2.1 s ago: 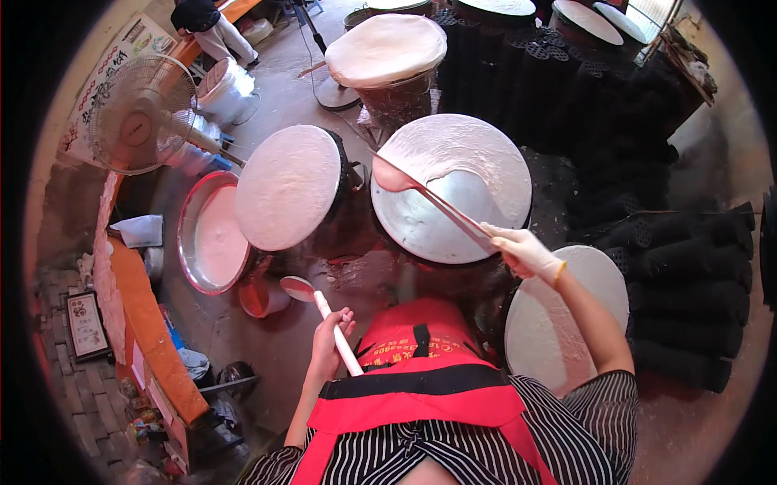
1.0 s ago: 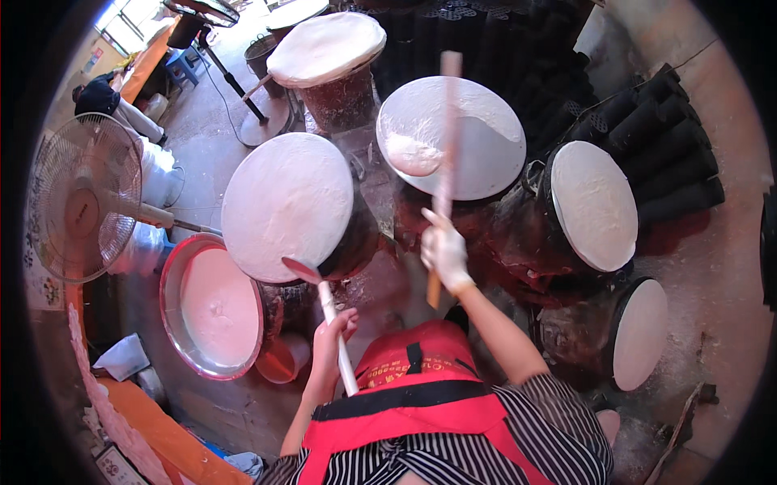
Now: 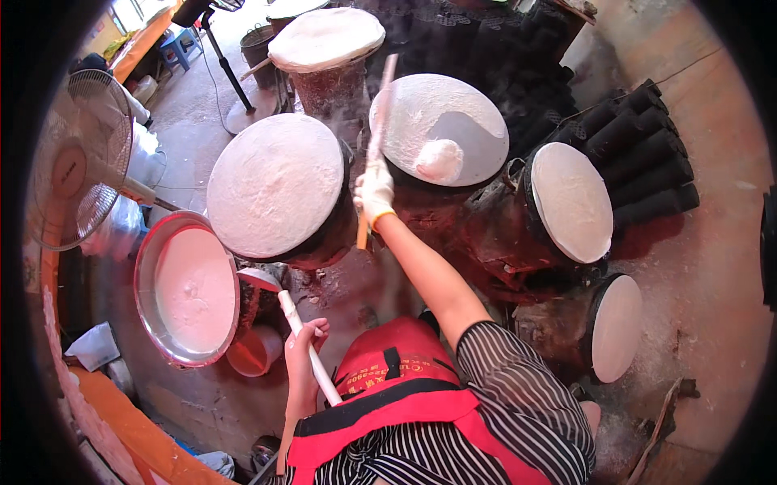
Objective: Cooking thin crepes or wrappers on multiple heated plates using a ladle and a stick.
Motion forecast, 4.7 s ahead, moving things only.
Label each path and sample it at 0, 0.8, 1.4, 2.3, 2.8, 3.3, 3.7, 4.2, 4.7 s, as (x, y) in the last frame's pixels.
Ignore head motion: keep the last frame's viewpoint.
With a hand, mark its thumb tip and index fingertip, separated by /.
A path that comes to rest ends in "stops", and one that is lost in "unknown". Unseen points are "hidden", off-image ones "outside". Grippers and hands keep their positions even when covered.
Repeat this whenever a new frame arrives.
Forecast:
metal ladle with white handle: (291, 313) (326, 281) (394, 253) (390, 239) (392, 240) (400, 230) (403, 180) (391, 195) (348, 268)
long flat wooden spreading stick: (375, 148) (436, 191) (489, 173) (465, 159) (494, 156) (473, 166) (474, 197) (463, 192) (404, 210)
left hand: (309, 324)/(318, 329) (343, 288)/(350, 286) (411, 256)/(415, 257) (401, 245)/(401, 249) (409, 251)/(405, 254) (410, 240)/(404, 243) (409, 176)/(407, 181) (397, 193)/(403, 199) (354, 274)/(355, 275)
right hand: (375, 161)/(372, 158) (447, 217)/(441, 209) (506, 201)/(496, 193) (470, 173)/(466, 161) (492, 172)/(492, 167) (486, 189)/(480, 177) (477, 226)/(481, 210) (471, 224)/(475, 209) (445, 270)/(442, 240)

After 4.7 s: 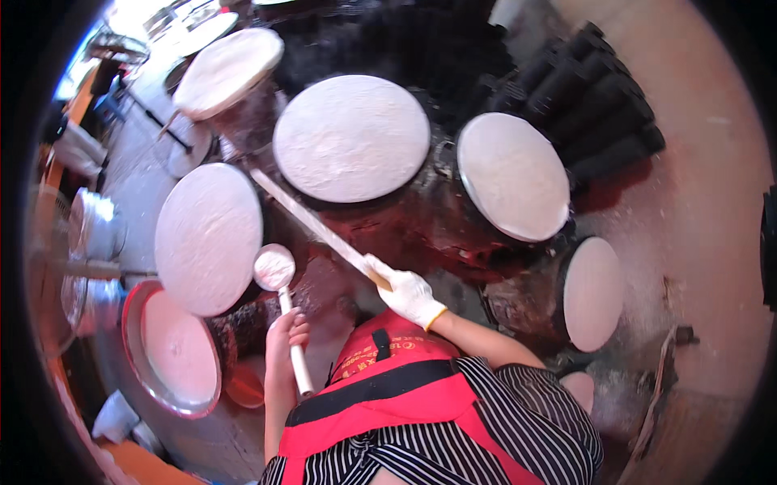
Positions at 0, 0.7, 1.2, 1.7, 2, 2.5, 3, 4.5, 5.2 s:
metal ladle with white handle: (287, 306) (349, 233) (291, 230) (170, 305) (164, 330) (173, 363) (187, 381) (129, 412) (169, 395)
long flat wooden spreading stick: (325, 234) (446, 101) (589, 39) outside (268, 14) (298, 59) (180, 264) (125, 358) (197, 321)
thin white cooked crepe: (514, 176) (522, 169) (557, 107) (197, 40) (205, 51) (223, 73) stops
left hand: (293, 310)/(295, 310) (342, 233)/(356, 228) (285, 240)/(299, 230) (175, 309)/(177, 302) (166, 334)/(169, 326) (172, 372)/(174, 357) (190, 386)/(182, 372) (123, 405)/(128, 405) (172, 396)/(175, 397)
right hand: (380, 284)/(370, 254) (505, 174)/(503, 174) (549, 69)/(548, 69) outside (253, 26)/(250, 36) (288, 71)/(287, 81) (199, 281)/(202, 277) (173, 342)/(147, 340) (255, 342)/(230, 322)

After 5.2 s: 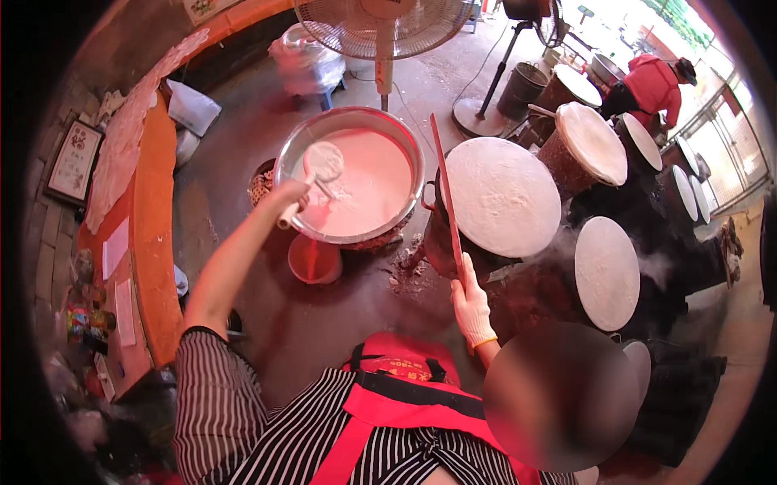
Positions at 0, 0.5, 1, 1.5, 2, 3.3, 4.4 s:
metal ladle with white handle: (307, 184) (309, 188) (325, 189) (351, 161) (262, 18) (594, 374) (682, 409)
long flat wooden spreading stick: (452, 218) (410, 208) (368, 186) (372, 182) (352, 72) (573, 434) (605, 434)
left hand: (307, 188)/(308, 193) (309, 193)/(315, 188) (321, 197)/(320, 186) (352, 161)/(356, 159) (258, 9)/(275, 16) (587, 370)/(581, 371) (680, 413)/(674, 417)
right hand: (459, 284)/(470, 255) (422, 262)/(428, 236) (382, 218)/(385, 200) (393, 236)/(394, 209) (399, 155)/(392, 115) (509, 466)/(514, 457) (597, 431)/(600, 436)

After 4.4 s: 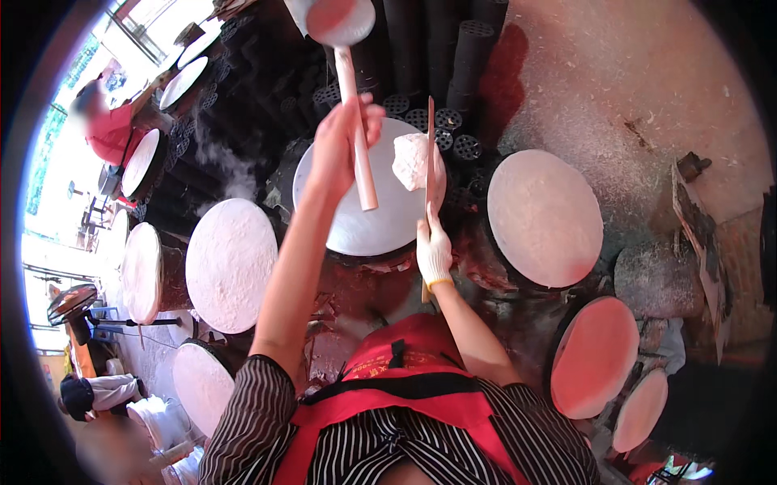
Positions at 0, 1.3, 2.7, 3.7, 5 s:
metal ladle with white handle: (348, 91) (287, 287) (329, 328) (324, 316) (296, 382)
long flat wooden spreading stick: (430, 194) (387, 182) (411, 160) (390, 215) (377, 238)
left hand: (352, 98)/(370, 99) (312, 306)/(309, 314) (360, 327)/(357, 323) (350, 332)/(348, 326) (318, 400)/(313, 387)
right hand: (421, 218)/(433, 199) (387, 201)/(393, 189) (432, 173)/(421, 168) (434, 239)/(421, 230) (371, 245)/(366, 246)

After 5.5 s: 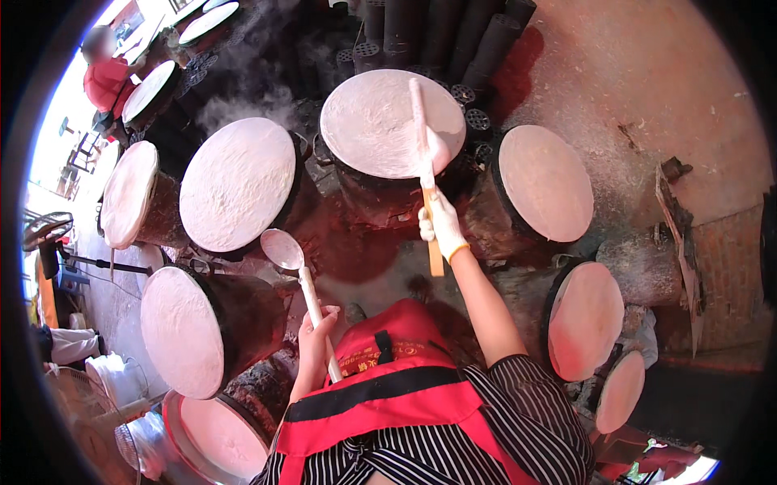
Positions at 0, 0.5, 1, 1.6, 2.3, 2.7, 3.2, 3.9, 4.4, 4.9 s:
metal ladle with white handle: (310, 293) (353, 257) (364, 238) (374, 231) (372, 179) (334, 244) (418, 288) (589, 314) (634, 316) (628, 348)
long flat wooden spreading stick: (426, 176) (447, 142) (430, 161) (443, 149) (416, 180) (403, 206) (553, 263) (687, 402) (619, 429) (624, 432)
thin cooked crepe with golden patch: (585, 320) (585, 320) (585, 320) (585, 320) (585, 320) (585, 320) (585, 320) (658, 342) (612, 386) (617, 391)
left hand: (333, 314)/(326, 302) (381, 274)/(381, 275) (377, 251)/(378, 253) (385, 245)/(385, 252) (377, 177)/(379, 187) (341, 254)/(335, 255) (411, 294)/(414, 297) (587, 310)/(590, 320) (634, 316)/(630, 320) (626, 356)/(620, 354)
right hand: (433, 189)/(428, 182) (457, 166)/(453, 161) (436, 174)/(434, 164) (446, 164)/(445, 155) (429, 203)/(421, 189) (418, 272)/(425, 251) (548, 304)/(558, 305) (693, 391)/(691, 389) (606, 422)/(601, 425) (615, 432)/(611, 431)

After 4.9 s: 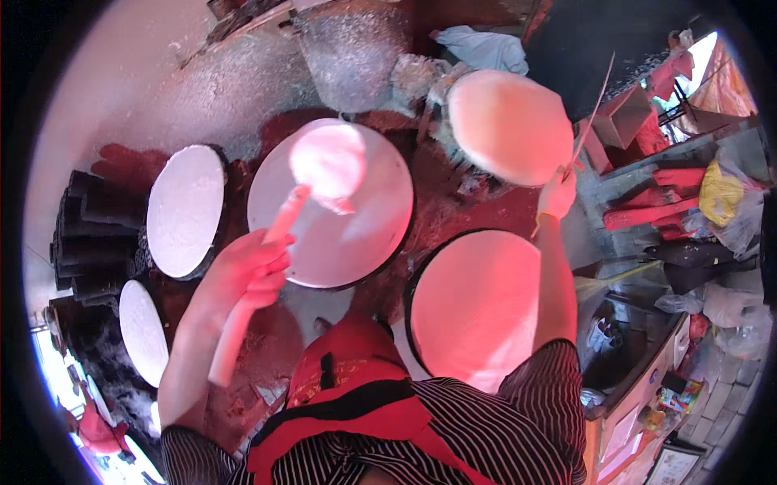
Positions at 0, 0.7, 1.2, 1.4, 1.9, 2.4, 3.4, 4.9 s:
metal ladle with white handle: (277, 230) (305, 166) (218, 262) (223, 282) (237, 305) (251, 325) (257, 369) (215, 370)
long flat wooden spreading stick: (575, 148) (382, 259) (346, 250) (327, 232) (330, 229) (336, 215) (320, 248) (296, 276)
left hand: (279, 245)/(289, 242) (290, 179)/(298, 172) (228, 267)/(224, 277) (235, 286)/(233, 293) (251, 309)/(251, 313) (262, 324)/(267, 316) (269, 367)/(274, 359) (224, 377)/(229, 370)
right hand: (564, 165)/(563, 167) (361, 304)/(378, 284) (333, 283)/(348, 266) (326, 258)/(341, 239) (336, 254)/(342, 236) (356, 246)/(350, 230) (370, 275)/(356, 259) (293, 289)/(302, 274)

